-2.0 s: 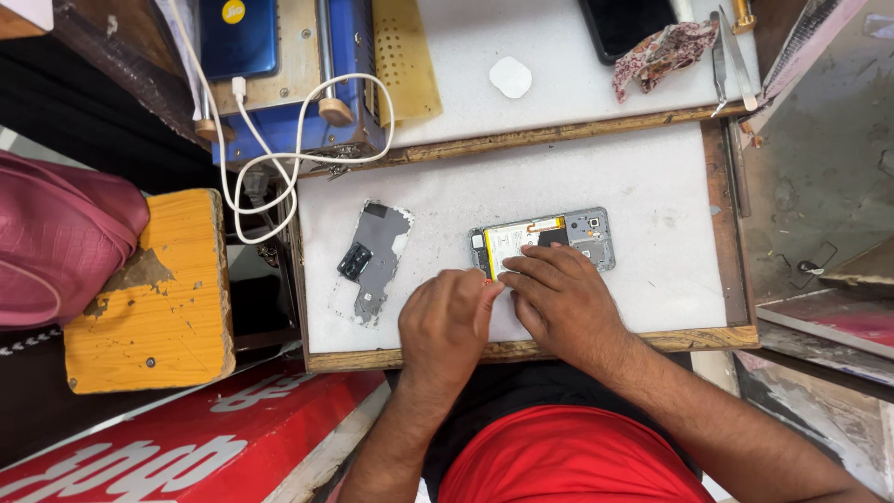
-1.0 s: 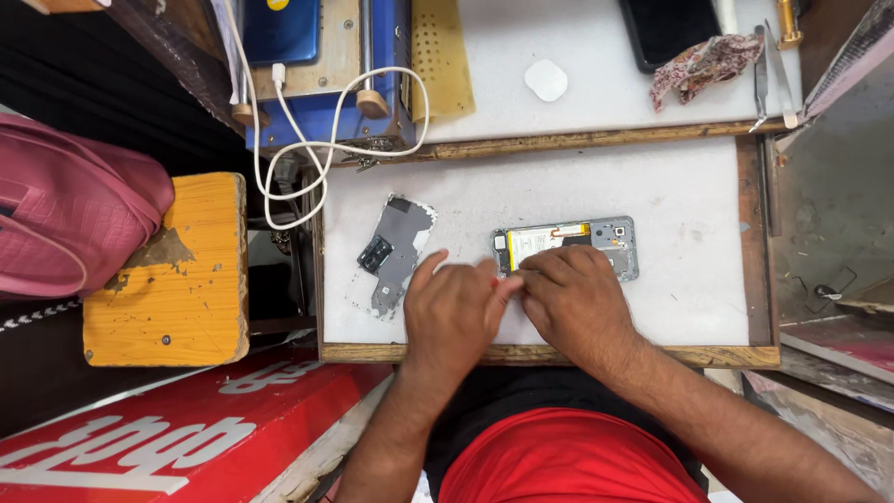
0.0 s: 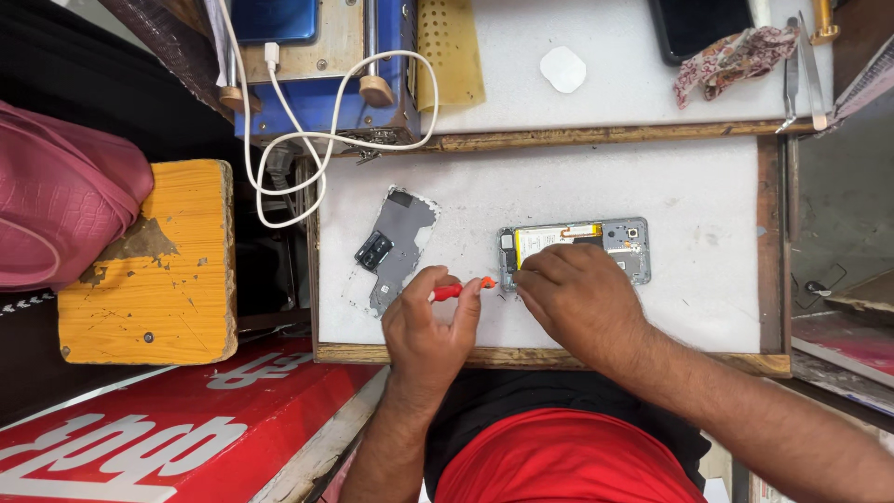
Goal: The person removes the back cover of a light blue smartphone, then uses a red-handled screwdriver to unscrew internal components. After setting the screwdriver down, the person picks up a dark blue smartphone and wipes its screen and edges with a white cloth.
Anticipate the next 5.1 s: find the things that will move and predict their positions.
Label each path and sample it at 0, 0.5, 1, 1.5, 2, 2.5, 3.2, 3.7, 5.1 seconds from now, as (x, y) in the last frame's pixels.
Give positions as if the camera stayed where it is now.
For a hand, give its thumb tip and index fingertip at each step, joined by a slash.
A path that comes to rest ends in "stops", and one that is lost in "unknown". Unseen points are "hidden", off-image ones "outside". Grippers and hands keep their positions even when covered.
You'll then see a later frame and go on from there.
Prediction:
opened light blue smartphone: (576, 253) (560, 258) (560, 258) (560, 258) (560, 258) (560, 258) (570, 256) (460, 232) (462, 234)
red-handled screwdriver: (455, 289) (401, 306) (412, 317) (435, 311) (428, 285) (408, 281) hidden hidden (398, 204)
dark blue smartphone: (274, 17) (274, 17) (274, 17) (274, 17) (274, 17) (274, 17) (274, 17) (274, 17) outside
left hand: (477, 282)/(442, 269) (413, 298)/(375, 287) (425, 310)/(383, 300) (447, 305)/(411, 293) (438, 286)/(404, 268) (416, 289)/(373, 266) (537, 293)/(540, 237) (464, 284)/(420, 244) outside
right hand: (523, 296)/(523, 280) (530, 302)/(525, 292) (534, 284)/(515, 273) (527, 297)/(519, 284) (515, 285)/(511, 278) (443, 255)/(444, 240) (656, 209)/(651, 195) (650, 229)/(649, 207) (652, 232)/(647, 220)

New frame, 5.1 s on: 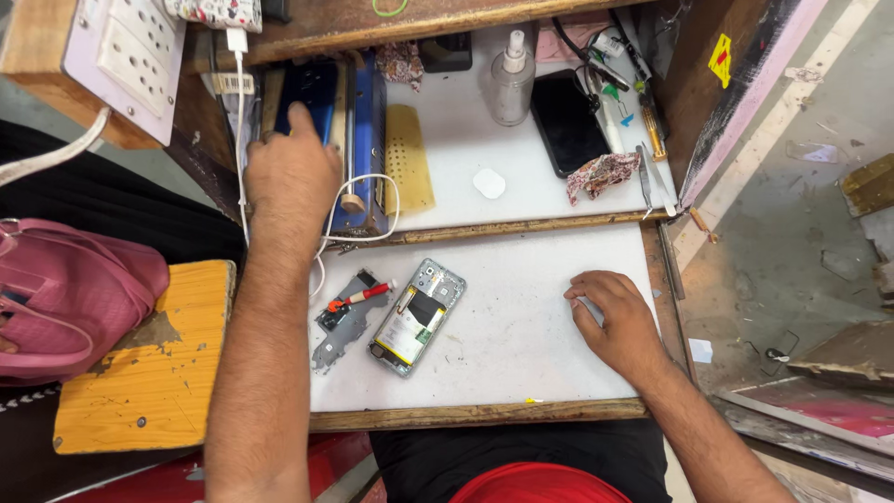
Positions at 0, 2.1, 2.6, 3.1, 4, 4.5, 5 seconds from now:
dark blue smartphone: (307, 101) (596, 306) (610, 299) (659, 285) (525, 289) (508, 285) (524, 285)
small white wipe: hidden hidden (536, 358) (519, 338) (488, 301) (494, 306) (504, 299)
white charging cable: (349, 224) (349, 224) (464, 241) (235, 316) (280, 264) stops
right hand: (579, 308)/(573, 298) (631, 306)/(614, 304) (665, 303)/(648, 297) (718, 280)/(700, 268) (581, 282)/(550, 290) (570, 282)/(543, 293) (526, 312)/(540, 291)

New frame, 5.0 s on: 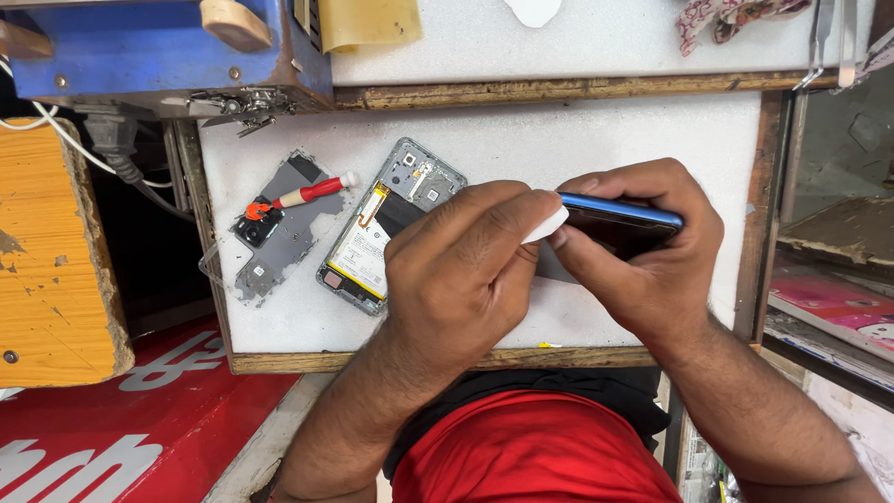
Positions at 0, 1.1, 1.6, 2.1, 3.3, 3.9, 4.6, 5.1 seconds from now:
dark blue smartphone: (615, 226) (602, 216) (574, 218) (572, 213) (593, 208) (588, 219) (572, 234) (584, 217)
small white wipe: (546, 224) hidden (573, 207) (548, 191) (599, 226) (638, 217) (647, 231) (647, 210)
left hand: (545, 219)/(548, 192) (559, 227)/(587, 201) (527, 210)/(539, 194) (545, 191)/(561, 173) (557, 215)/(583, 185) (585, 198)/(621, 185) (600, 224)/(626, 194) (595, 216)/(611, 185)
right hand: (566, 229)/(597, 197) (527, 240)/(569, 193) (525, 281)/(531, 145) (532, 270)/(539, 141) (525, 266)/(533, 180) (536, 259)/(537, 184) (532, 258)/(527, 227) (539, 251)/(535, 243)

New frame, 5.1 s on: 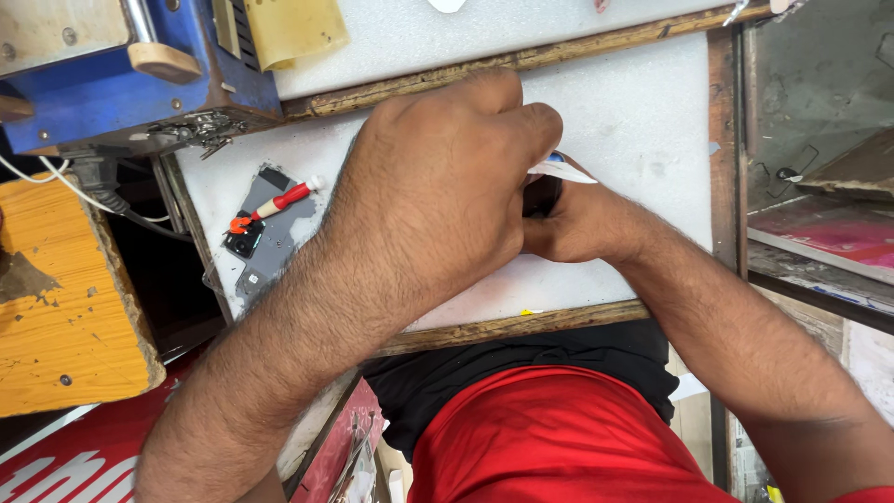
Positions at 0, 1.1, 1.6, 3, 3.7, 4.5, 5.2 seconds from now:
opened light blue smartphone: (352, 211) (352, 211) (352, 211) (352, 211) (352, 211) (352, 211) (353, 192)
dark blue smartphone: (543, 191) (491, 197) (562, 215) (537, 216) (539, 218) (553, 236) (561, 238)
small white wipe: (562, 170) (464, 178) (447, 218) (454, 163) (459, 162) (450, 214) (457, 223)
left hand: (515, 184)/(523, 151) (431, 174)/(457, 137) (463, 223)/(453, 203) (466, 169)/(458, 169) (469, 169)/(458, 173) (466, 212)/(439, 179) (395, 206)/(349, 162)
right hand: (505, 230)/(498, 223) (487, 268)/(440, 180) (510, 226)/(513, 191) (533, 277)/(549, 224) (536, 275)/(553, 230) (563, 287)/(563, 243) (567, 288)/(564, 222)

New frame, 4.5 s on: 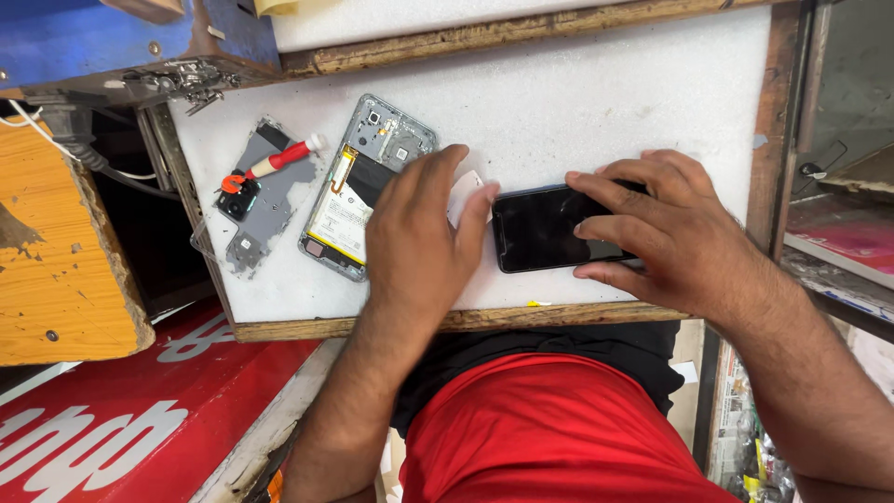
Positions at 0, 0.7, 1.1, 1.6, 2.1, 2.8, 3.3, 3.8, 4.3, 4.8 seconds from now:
opened light blue smartphone: (365, 189) (359, 165) (350, 171) stops
small white wipe: (465, 196) (472, 206) (470, 202) (475, 188) (480, 184) (478, 180) (479, 183) (472, 193) (472, 211) (476, 218)
left hand: (483, 195)/(455, 156) (404, 183)/(355, 132) (483, 217)/(464, 183) (488, 196)/(484, 176) (491, 199)/(483, 178) (492, 190)/(485, 172) (491, 193)/(483, 175) (496, 198)/(481, 187) (482, 228)/(468, 233) (484, 236)/(480, 245)
right hand: (582, 281)/(586, 234) (586, 283)/(591, 212) (604, 280)/(612, 206) (605, 278)/(618, 220) (605, 277)/(619, 219) (606, 279)/(620, 226) (606, 279)/(620, 229) (605, 280)/(621, 229) (605, 276)/(625, 225) (603, 274)/(623, 217)

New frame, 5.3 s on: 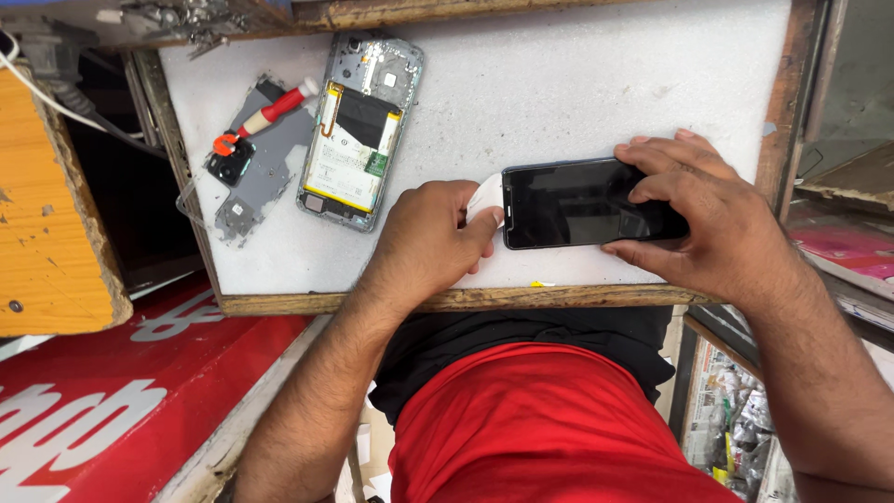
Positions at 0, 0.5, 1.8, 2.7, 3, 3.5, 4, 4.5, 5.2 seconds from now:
small white wipe: (486, 197) (483, 204) (485, 220) (493, 235) stops
left hand: (496, 216)/(491, 231) (495, 220)/(489, 240) (500, 233)/(491, 257) (501, 249)/(490, 267) (499, 242)/(492, 261) (500, 255)/(485, 266) (502, 253)/(487, 265) (499, 242)/(489, 263) (502, 233)/(493, 246)

